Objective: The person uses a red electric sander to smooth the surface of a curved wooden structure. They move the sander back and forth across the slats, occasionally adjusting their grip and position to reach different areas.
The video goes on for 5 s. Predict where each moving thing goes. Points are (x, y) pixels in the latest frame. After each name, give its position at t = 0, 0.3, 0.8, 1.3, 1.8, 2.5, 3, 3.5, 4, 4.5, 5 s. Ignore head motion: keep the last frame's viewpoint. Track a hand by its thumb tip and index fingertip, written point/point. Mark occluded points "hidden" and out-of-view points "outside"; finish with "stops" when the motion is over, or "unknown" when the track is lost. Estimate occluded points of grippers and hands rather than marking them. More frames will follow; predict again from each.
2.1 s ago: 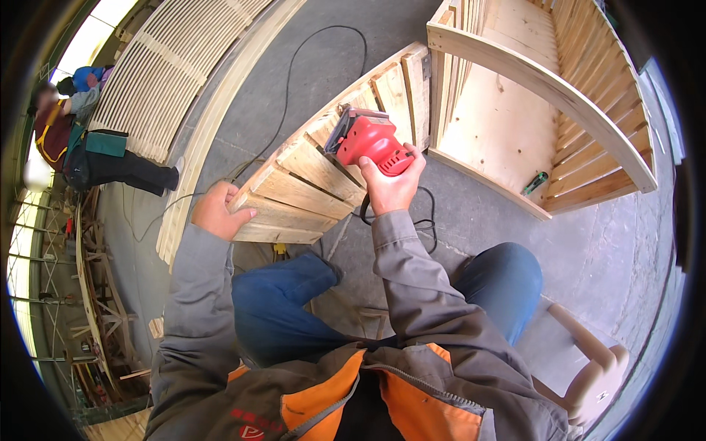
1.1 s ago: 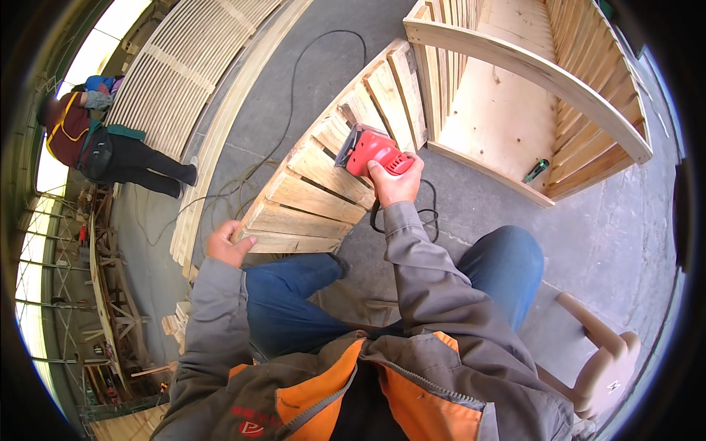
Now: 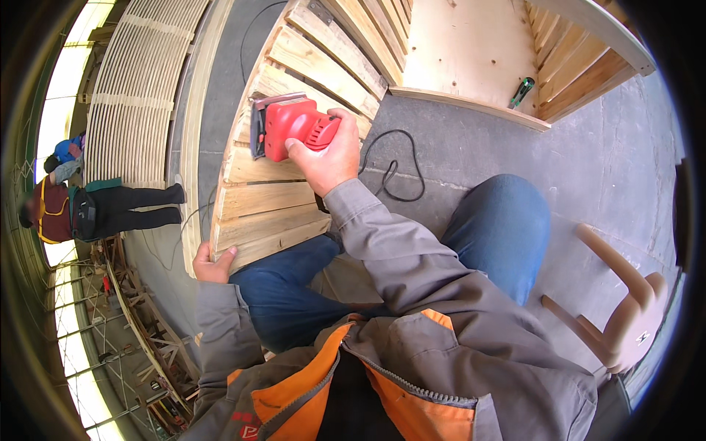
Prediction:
red electric sander: (289, 128) (336, 133) (362, 148) (307, 132) (296, 140) (363, 143) (356, 154) (310, 176) (250, 170) (310, 165) (272, 166)
left hand: (231, 250)/(224, 242) (228, 250)/(219, 243) (223, 249)/(214, 245) (224, 236)/(215, 232) (221, 241)/(212, 235) (219, 243)/(209, 241) (221, 244)/(213, 240) (229, 233)/(218, 229) (233, 238)/(223, 234) stops
right hand: (292, 144)/(332, 113) (343, 137)/(368, 132) (372, 145)/(369, 146) (313, 145)/(342, 132) (296, 160)/(331, 130) (370, 143)/(384, 142) (365, 152)/(368, 153) (317, 180)/(335, 175) (257, 188)/(296, 152) (306, 179)/(340, 161) (281, 195)/(302, 153)

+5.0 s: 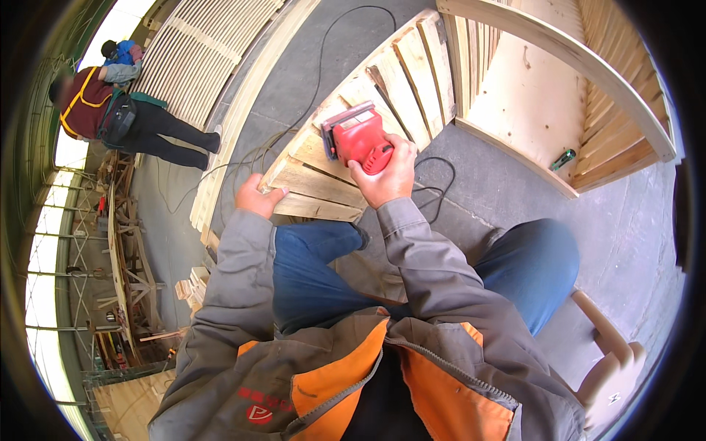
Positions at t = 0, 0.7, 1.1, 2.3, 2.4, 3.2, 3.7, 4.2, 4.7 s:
red electric sander: (357, 137) (355, 127) (371, 141) (361, 123) (363, 123) (352, 135) (371, 127) (371, 136) (371, 140)
left hand: (284, 190)/(271, 187) (287, 191)/(272, 188) (286, 189)/(271, 184) (288, 188)/(273, 184) (288, 188)/(272, 184) (287, 187)/(271, 183) (289, 183)/(273, 173) (364, 196)/(374, 189) (366, 137)/(388, 135)
right hand: (354, 164)/(388, 135) (354, 154)/(384, 121) (370, 165)/(397, 135) (359, 152)/(387, 118) (361, 151)/(389, 119) (354, 160)/(377, 128) (371, 147)/(401, 114) (373, 160)/(402, 125) (377, 167)/(394, 135)

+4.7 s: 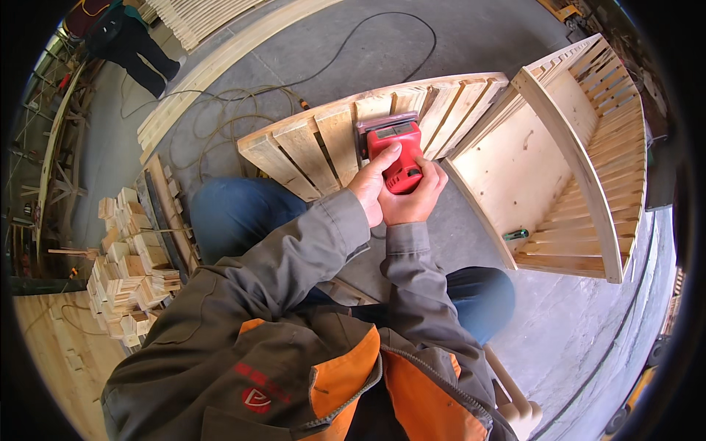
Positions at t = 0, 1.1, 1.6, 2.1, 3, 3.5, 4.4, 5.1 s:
red electric sander: (394, 149) (388, 132) (392, 125) (392, 126) (382, 141) (384, 171) (384, 166) (353, 148)
left hand: (394, 144)/(407, 151) (391, 131)/(398, 131) (397, 126)/(404, 127) (395, 124)/(404, 125) (387, 138)/(396, 138) (388, 168)/(394, 171) (386, 164)/(396, 168) (354, 148)/(367, 144)
right hand: (383, 175)/(420, 157) (386, 157)/(399, 156) (392, 150)/(407, 153) (391, 148)/(407, 152) (383, 157)/(401, 163) (384, 183)/(398, 187) (385, 176)/(399, 184) (352, 182)/(372, 164)

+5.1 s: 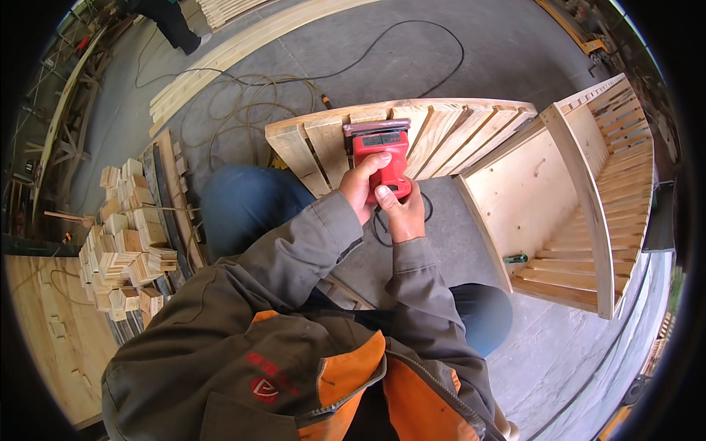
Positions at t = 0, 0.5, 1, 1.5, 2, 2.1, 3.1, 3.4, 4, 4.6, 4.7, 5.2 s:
red electric sander: (381, 154) (381, 180) (375, 177) (384, 147) (392, 157) (391, 156) (377, 153) (375, 149) (358, 165) (360, 163) (360, 160) (358, 148)
left hand: (383, 155)/(394, 153) (383, 178)/(392, 182) (377, 175)/(388, 178) (385, 144)/(399, 147) (394, 153)/(405, 159) (394, 152)/(406, 156) (374, 148)/(391, 151) (373, 144)/(388, 146) (357, 157)/(371, 162) (353, 151)/(370, 158) (353, 150)/(371, 158) (346, 140)/(367, 146)
right hand: (376, 189)/(394, 173) (378, 197)/(389, 196) (371, 192)/(387, 196) (378, 164)/(399, 171) (387, 171)/(403, 182) (386, 170)/(404, 182) (372, 178)/(395, 178) (371, 181)/(392, 174) (361, 184)/(375, 182) (358, 177)/(373, 181) (360, 177)/(374, 181) (353, 173)/(375, 171)

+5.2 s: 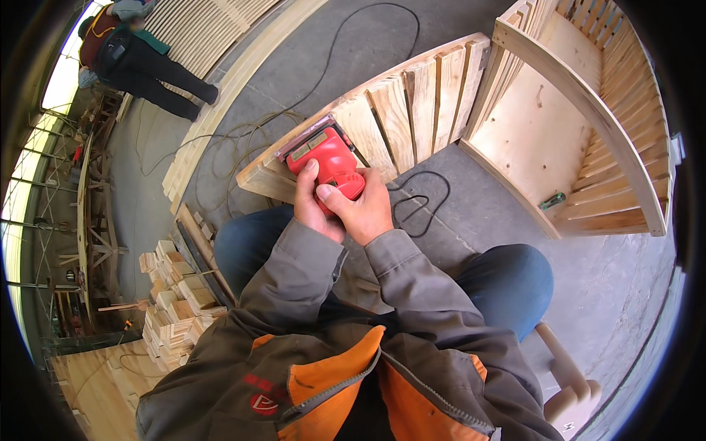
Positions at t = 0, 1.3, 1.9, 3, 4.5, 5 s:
red electric sander: (323, 162) (333, 161) (335, 168) (328, 176) (325, 166) (337, 173)
right hand: (321, 189)/(353, 175) (320, 193)/(355, 180) (324, 197)/(357, 185) (316, 209)/(349, 192) (301, 206)/(345, 182) (321, 200)/(357, 187)

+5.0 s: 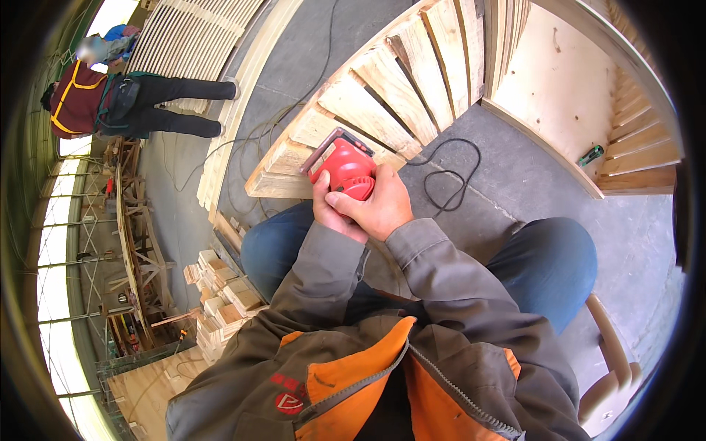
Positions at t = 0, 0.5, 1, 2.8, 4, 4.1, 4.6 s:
red electric sander: (343, 165) (342, 161) (336, 154) (334, 153) (351, 159) (339, 155) (358, 144)
left hand: (316, 169)/(350, 157) (317, 167)/(350, 154) (317, 158)/(351, 140) (322, 161)/(349, 146) (336, 158)/(363, 148) (327, 155)/(355, 139) (359, 153)/(377, 140)
right hand: (328, 199)/(368, 175) (334, 194)/(369, 175) (342, 180)/(370, 161) (347, 184)/(370, 156) (356, 181)/(384, 161) (346, 181)/(375, 155) (389, 177)/(393, 149)

